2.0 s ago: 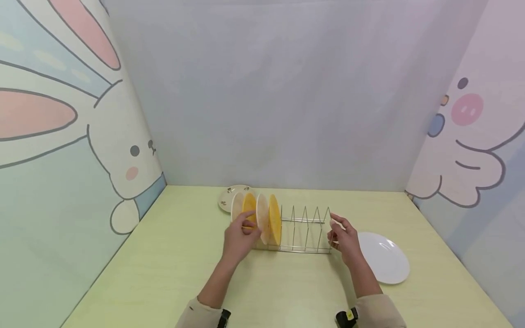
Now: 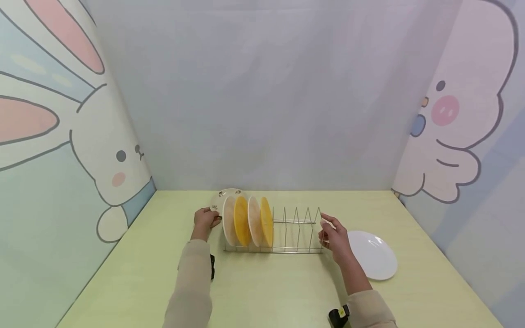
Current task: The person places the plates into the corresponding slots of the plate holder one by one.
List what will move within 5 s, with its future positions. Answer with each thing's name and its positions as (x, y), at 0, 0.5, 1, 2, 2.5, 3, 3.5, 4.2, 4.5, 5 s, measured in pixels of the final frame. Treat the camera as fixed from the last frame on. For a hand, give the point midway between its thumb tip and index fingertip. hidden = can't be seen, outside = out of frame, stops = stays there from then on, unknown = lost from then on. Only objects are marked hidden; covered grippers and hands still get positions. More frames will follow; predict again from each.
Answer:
cream floral plate: (224, 200) (212, 206) (207, 208) (192, 214) (189, 215) (194, 212) (211, 212) (235, 212) (246, 209) (258, 207)
left hand: (212, 213) (195, 216) (188, 219) (175, 227) (172, 229) (175, 229) (190, 225) (213, 220) (224, 217) (242, 212)

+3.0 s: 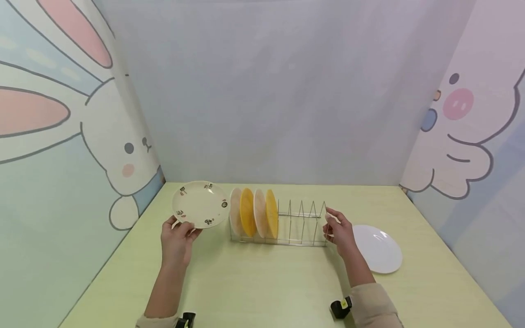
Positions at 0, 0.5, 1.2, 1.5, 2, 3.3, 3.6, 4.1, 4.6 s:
cream floral plate: (201, 204) (217, 204) (240, 205) (250, 202) (263, 200) (282, 211) (284, 215) (283, 212) (283, 209)
left hand: (183, 220) (197, 216) (219, 212) (229, 209) (248, 204) (276, 213) (281, 217) (284, 216) (286, 218)

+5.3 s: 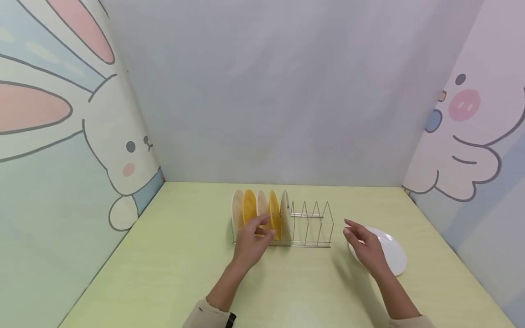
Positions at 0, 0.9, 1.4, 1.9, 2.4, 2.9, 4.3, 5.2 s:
white plate: (384, 251) (384, 251) (378, 249) (377, 249) (375, 243) (376, 238) (354, 233) (321, 214)
left hand: (272, 227) (227, 221) (230, 221) stops
right hand: (348, 228) (366, 250) (359, 259) (360, 261) (366, 251) (387, 239) (374, 238) (339, 222)

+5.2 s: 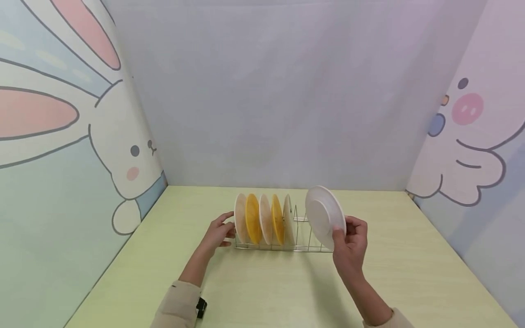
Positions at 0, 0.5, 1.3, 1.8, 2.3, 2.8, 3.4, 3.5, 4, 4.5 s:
white plate: (325, 218) (310, 212) (302, 216) (301, 218) (301, 224) stops
wire plate rack: (295, 233) (295, 233) (295, 233) (295, 233) (295, 233) (295, 233) (296, 236) (296, 237) (299, 244) (300, 245)
left hand: (233, 220) (233, 221) (233, 220) (234, 221) (233, 225) (232, 227) (241, 234) (241, 232) (244, 215) (242, 226)
right hand: (343, 226) (322, 220) (305, 220) (300, 218) (318, 223) (341, 229) (335, 239) (335, 241) (328, 263) (345, 239)

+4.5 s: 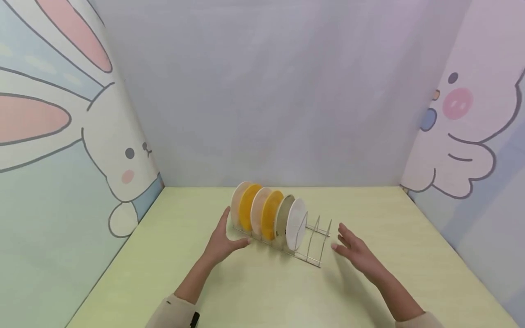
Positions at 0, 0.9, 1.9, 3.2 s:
yellow plate: (271, 214) (269, 213) (267, 201) (280, 198)
cream floral plate: (282, 219) (279, 218) (275, 207) (282, 205)
white plate: (296, 224) (294, 225) (284, 229) (282, 230)
wire plate rack: (295, 242) (293, 245) (289, 250) (284, 251)
left hand: (237, 225) (251, 227) (257, 220) (266, 222)
right hand: (339, 235) (329, 228) (317, 229) (303, 235)

